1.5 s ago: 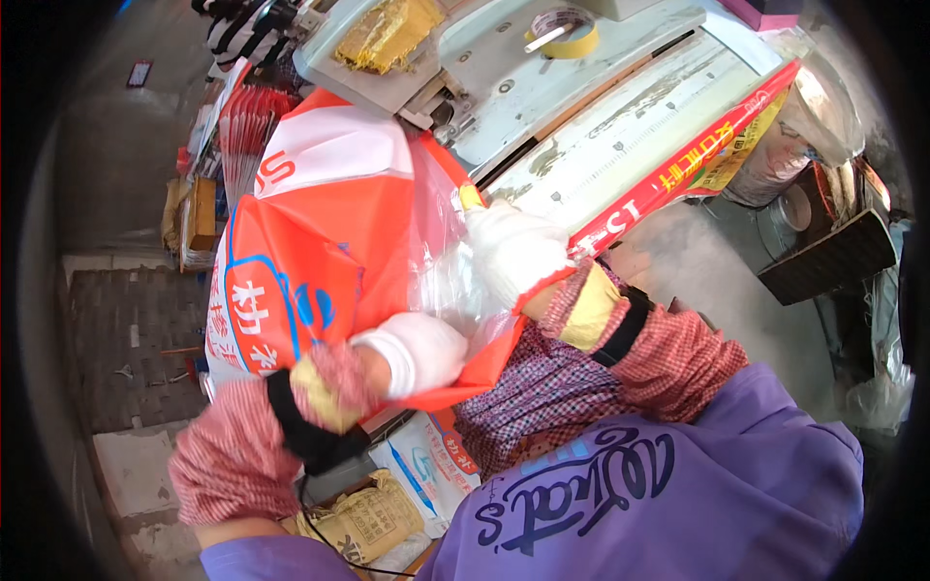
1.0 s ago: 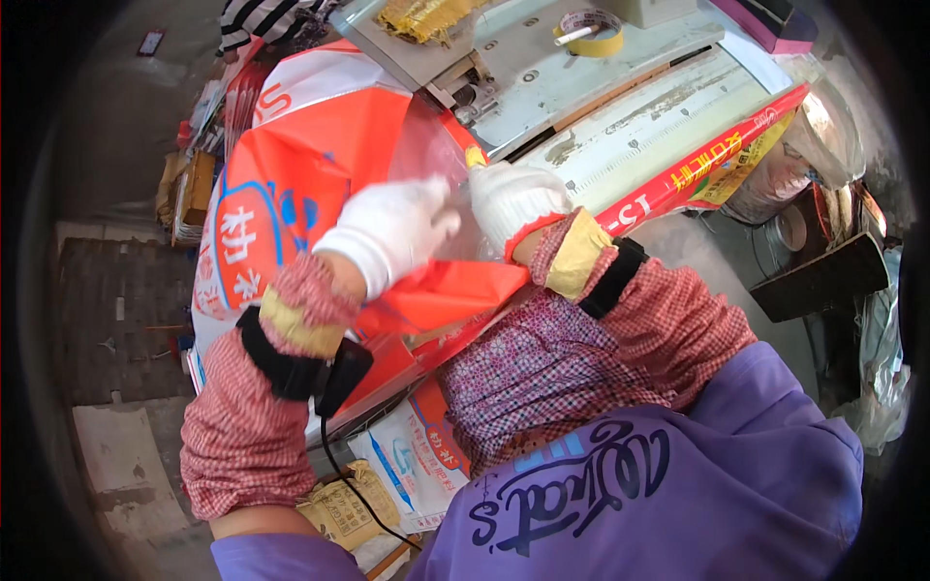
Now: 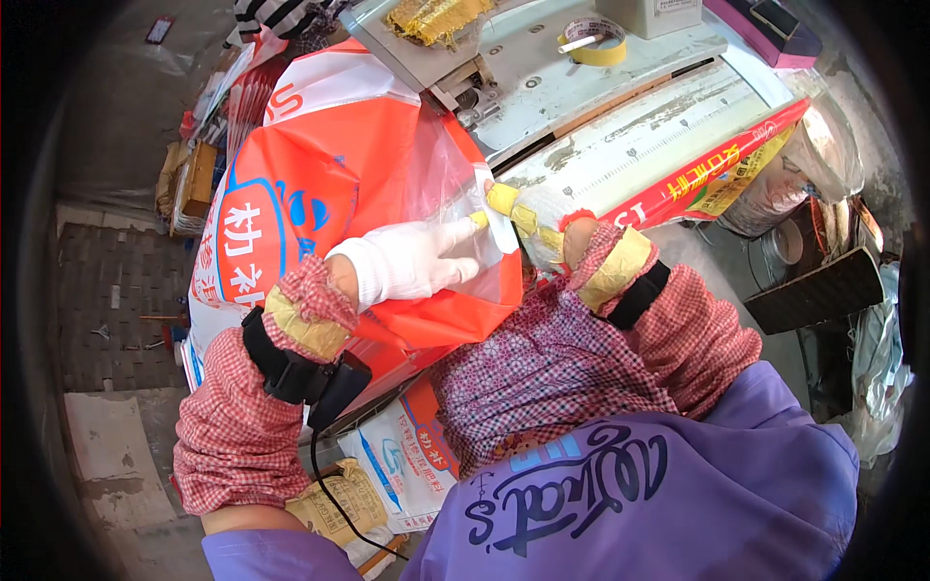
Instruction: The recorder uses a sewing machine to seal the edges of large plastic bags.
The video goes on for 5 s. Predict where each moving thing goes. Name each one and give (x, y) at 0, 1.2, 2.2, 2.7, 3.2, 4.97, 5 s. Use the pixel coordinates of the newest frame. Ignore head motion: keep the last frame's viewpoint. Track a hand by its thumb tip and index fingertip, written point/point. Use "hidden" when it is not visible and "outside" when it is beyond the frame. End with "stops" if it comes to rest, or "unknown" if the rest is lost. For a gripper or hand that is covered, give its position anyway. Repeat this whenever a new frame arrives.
orange and white plastic bag: (312, 203) (263, 174) (138, 246) (271, 271) (281, 373) (315, 336) (316, 337)
left hand: (472, 269)/(481, 219) (409, 161)/(404, 151) (71, 336)/(69, 310) (255, 401)/(253, 386) (215, 355)/(206, 339) (228, 203)/(237, 208) (224, 200)/(236, 204)
right hand: (492, 193)/(493, 217) (469, 186)/(471, 190) (446, 73)/(445, 48) (454, 273)/(427, 264) (269, 216)/(264, 188) (412, 258)/(395, 242) (402, 275)/(387, 262)

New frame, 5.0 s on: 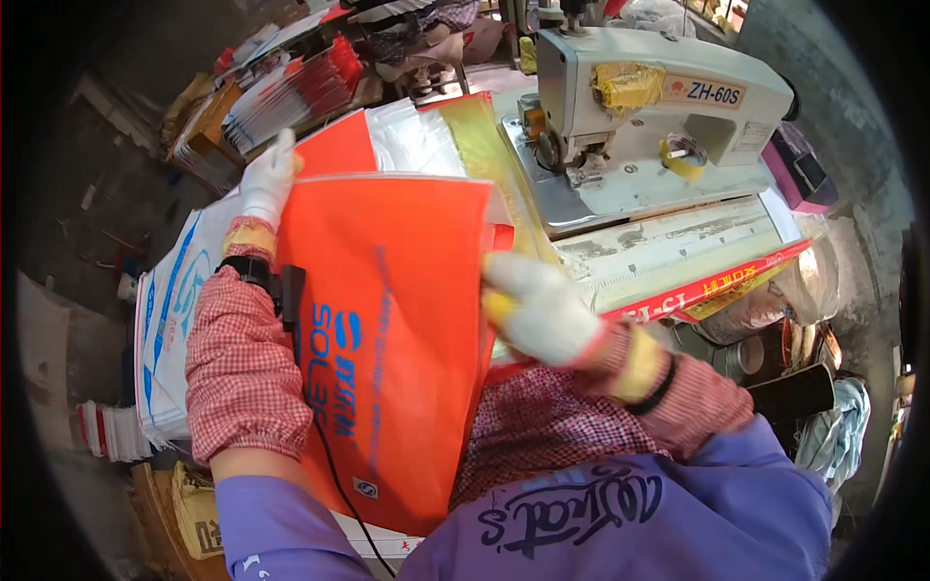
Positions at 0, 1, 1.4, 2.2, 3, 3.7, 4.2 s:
orange and white plastic bag: (349, 327) (320, 313) (299, 378) (317, 365) (380, 464) (378, 461) (383, 453)
left hand: (290, 135)/(292, 147) (331, 482)/(331, 460) (288, 551)/(292, 531) (399, 526)/(394, 515) (462, 524)/(468, 528) (439, 523)/(433, 531) (446, 510)/(459, 502)
right hand: (496, 292)/(480, 274) (435, 445)/(414, 436) (495, 560)/(473, 564) (500, 349)/(473, 331) (426, 408)/(410, 398) (433, 410)/(423, 399) (442, 395)/(431, 388)

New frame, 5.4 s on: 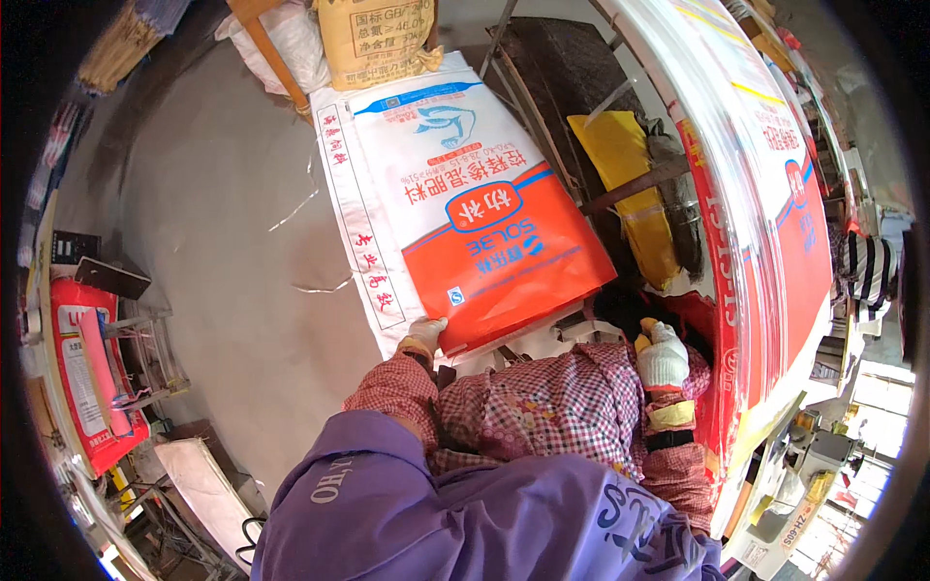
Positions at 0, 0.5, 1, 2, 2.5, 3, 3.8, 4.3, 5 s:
orange and white plastic bag: (484, 211) (640, 357) stops
orange and white plastic bag: (793, 182) (793, 182) (802, 214) (792, 241) (790, 254) (784, 247) (761, 228) (813, 209) (785, 269)
left hand: (446, 318)/(445, 318) (421, 260)/(414, 255) (797, 362)/(804, 355) (789, 395)/(784, 379) (866, 295)/(861, 292) (855, 378)/(855, 375) (862, 332)/(858, 341) unknown
right hand: (642, 336)/(647, 322) (656, 387)/(658, 369) (717, 454)/(716, 444) (776, 396)/(770, 389) (787, 411)/(791, 409) (838, 366)/(832, 336) (823, 340)/(824, 309) (706, 345)/(702, 308) (793, 426)/(807, 407)

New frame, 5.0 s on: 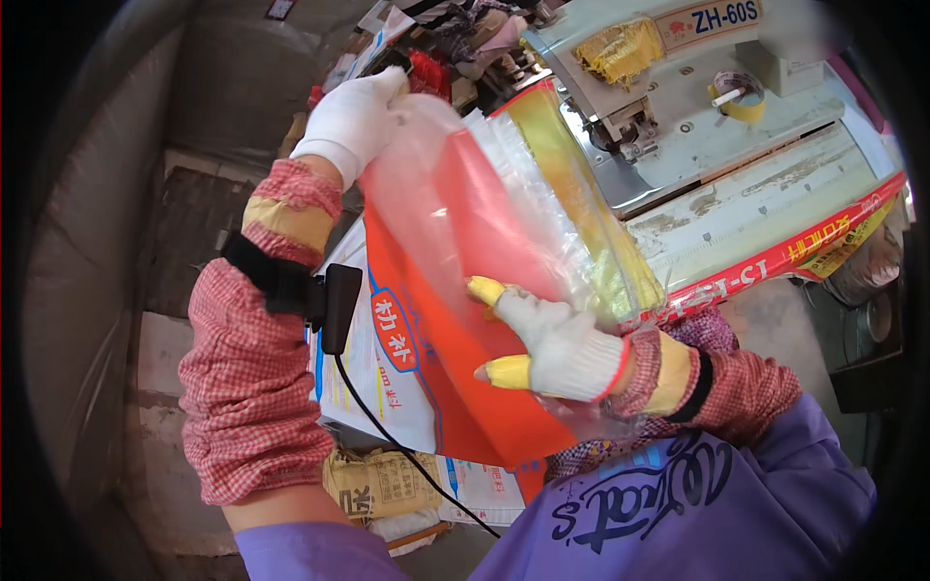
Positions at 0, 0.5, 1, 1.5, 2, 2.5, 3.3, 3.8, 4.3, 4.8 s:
orange and white plastic bag: (429, 327) (450, 322) (457, 316) (462, 315) (456, 310) (450, 320) (424, 337) (430, 331) (420, 333) (424, 324)
left hand: (387, 107)/(387, 95) (457, 510)/(459, 494) (483, 466)/(479, 452) (494, 452)/(489, 442) (517, 426)/(512, 420) (456, 518)/(463, 508) (447, 152)/(426, 129) (450, 190)/(452, 184) (398, 141)/(401, 129) (414, 183)/(419, 127)
right hand: (500, 355)/(496, 296) (506, 340)/(509, 332) (509, 331)/(506, 318) (503, 338)/(498, 326) (496, 342)/(492, 337) (500, 337)/(495, 323) (399, 352)/(388, 275) (418, 323)/(426, 274) (436, 289)/(437, 272) (442, 293)/(437, 278)

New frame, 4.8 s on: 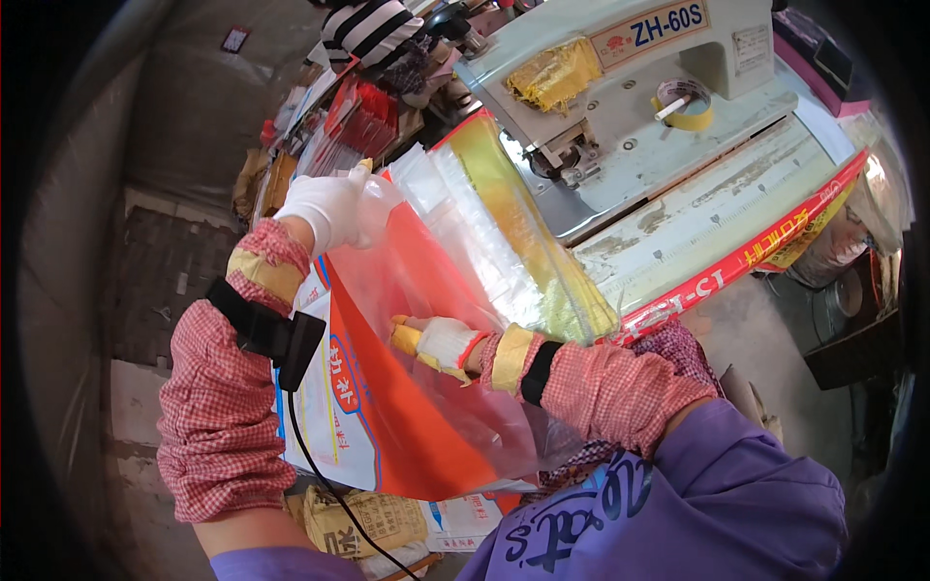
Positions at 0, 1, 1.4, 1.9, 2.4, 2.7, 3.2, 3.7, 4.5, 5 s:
orange and white plastic bag: (378, 370) (380, 377) (374, 367) (397, 342) (433, 318) (430, 317) (411, 326) (514, 344) (512, 334) (464, 280)
left hand: (355, 229)/(357, 170) (382, 215)/(381, 205) (322, 184)/(320, 176) (323, 86)/(312, 78) (373, 71)/(376, 69) (380, 72)/(382, 71) (352, 73)/(345, 76) (502, 158)/(505, 153) (506, 174)/(504, 174) (477, 174)/(466, 170)
right hand: (393, 338)/(388, 322) (393, 354)/(386, 342) (395, 351)/(398, 343) (521, 429)/(516, 420) (571, 274)/(577, 224) (567, 283)/(566, 256) (482, 303)/(487, 287) (668, 352)/(652, 336) (671, 361)/(665, 342) (564, 218)/(560, 209)

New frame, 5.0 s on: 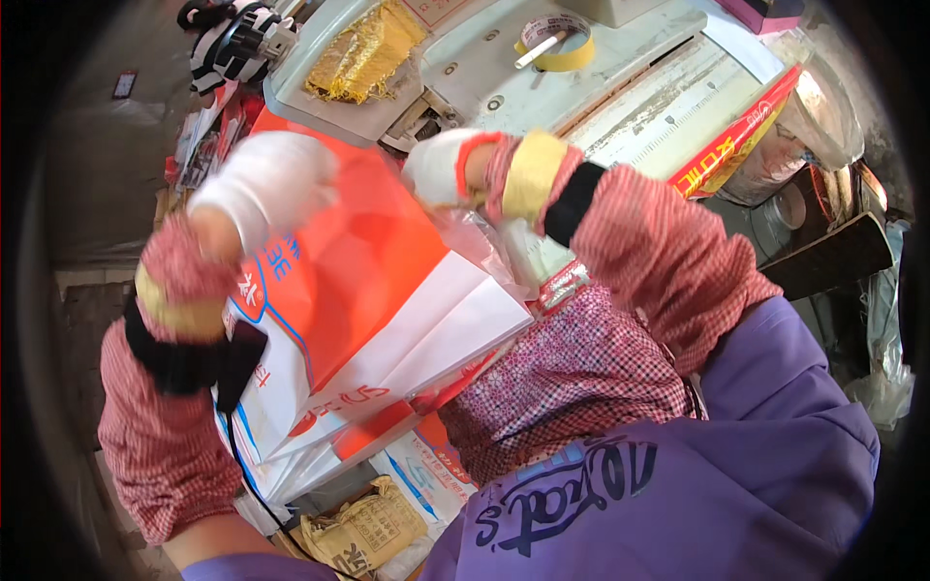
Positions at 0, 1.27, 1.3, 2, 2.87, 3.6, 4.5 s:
orange and white plastic bag: (349, 298) (332, 327) (331, 328) (313, 317) (329, 300) (302, 220) (242, 233)
left hand: (321, 190)/(310, 189) (520, 499)/(506, 490) (514, 500)/(501, 493) (505, 525)/(489, 503) (541, 481)/(525, 473) (498, 371)/(480, 340) (369, 193)/(368, 193)
right hand: (440, 203)/(434, 192) (452, 277)/(454, 255) (455, 243)/(459, 218) (469, 181)/(480, 207) (447, 212)/(448, 238) (402, 255)/(399, 246) (427, 234)/(420, 203)

